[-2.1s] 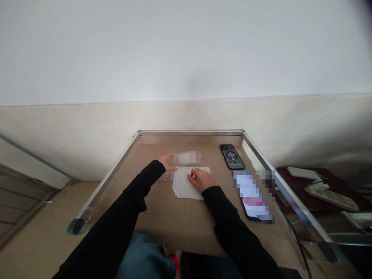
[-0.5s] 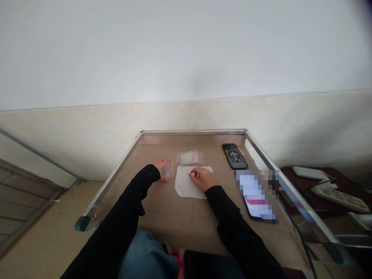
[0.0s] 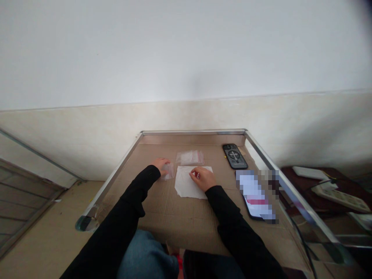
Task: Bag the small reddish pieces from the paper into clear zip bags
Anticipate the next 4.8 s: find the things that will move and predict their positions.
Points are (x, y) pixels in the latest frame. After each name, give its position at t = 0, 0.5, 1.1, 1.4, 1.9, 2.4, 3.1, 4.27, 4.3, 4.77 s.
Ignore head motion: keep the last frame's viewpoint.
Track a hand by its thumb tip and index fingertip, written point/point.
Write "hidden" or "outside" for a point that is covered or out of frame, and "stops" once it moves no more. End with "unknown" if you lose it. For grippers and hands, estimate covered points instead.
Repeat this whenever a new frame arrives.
small clear zip bag: (167, 171) (168, 172) (191, 170) (195, 168) (195, 166) (193, 171) stops
left hand: (167, 173)/(169, 164) (168, 168)/(172, 166) (195, 170)/(194, 164) (194, 170)/(190, 163) (195, 164)/(188, 160) (198, 166)/(195, 168) (197, 168)/(195, 168) (194, 172)/(193, 176) (194, 171)/(193, 175) (190, 169)/(189, 172)
right hand: (192, 174)/(193, 175) (193, 171)/(193, 172) (199, 165)/(198, 168) (206, 160)/(205, 163) (207, 161)/(207, 163) (198, 165)/(196, 166) (197, 167)/(196, 167) (197, 171)/(198, 173) (197, 171)/(198, 173) (199, 170)/(199, 169)

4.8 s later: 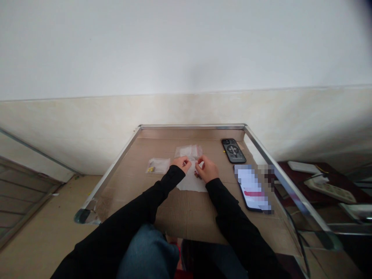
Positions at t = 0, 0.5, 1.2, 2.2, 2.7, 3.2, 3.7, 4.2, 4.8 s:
small clear zip bag: (192, 164) (192, 162) (195, 157) (196, 157) (196, 158) (195, 157) (194, 157) (185, 148) (182, 147)
left hand: (190, 163)/(189, 166) (190, 156)/(189, 163) (191, 153)/(191, 156) (192, 157)/(190, 160) (190, 155)/(189, 159) (190, 155)/(188, 158) (191, 155)/(188, 158) (179, 146)/(176, 148) (177, 150)/(174, 146)
right hand: (198, 164)/(198, 163) (196, 161)/(196, 162) (207, 153)/(199, 154) (213, 152)/(200, 158) (211, 153)/(203, 159) (206, 154)/(203, 160) (206, 154)/(205, 162) (201, 157)/(206, 166) (193, 164)/(197, 169)

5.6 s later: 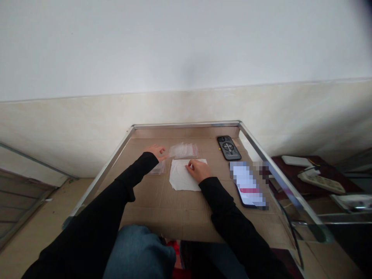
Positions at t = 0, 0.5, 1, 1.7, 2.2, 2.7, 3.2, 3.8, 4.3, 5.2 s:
small clear zip bag: (158, 166) (158, 165) (163, 162) (178, 167) (178, 167) (179, 169) (176, 167) (179, 164) (179, 159) (176, 159)
left hand: (168, 156)/(165, 152) (164, 177)/(165, 159) (172, 171)/(170, 154) (190, 167)/(187, 157) (192, 168)/(190, 161) (189, 163)/(187, 163) (185, 162)/(183, 164) (180, 160)/(179, 162) unknown
right hand: (188, 166)/(190, 167) (188, 166)/(190, 167) (188, 161)/(190, 164) (189, 161)/(187, 165) (191, 160)/(190, 164) (190, 160)/(190, 165) (188, 163)/(187, 166) (194, 162)/(194, 166) (199, 159)/(198, 161) (195, 156)/(193, 160)

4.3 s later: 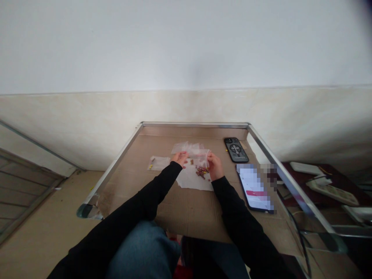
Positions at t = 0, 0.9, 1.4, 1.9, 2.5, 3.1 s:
small clear zip bag: (194, 155) (192, 155) (195, 154) (197, 154) (196, 156) (193, 166)
right hand: (207, 159)/(206, 160) (203, 155)/(201, 159) (206, 154)/(201, 155) (209, 152)/(206, 157) (207, 153)/(208, 160) (196, 162)/(195, 169)

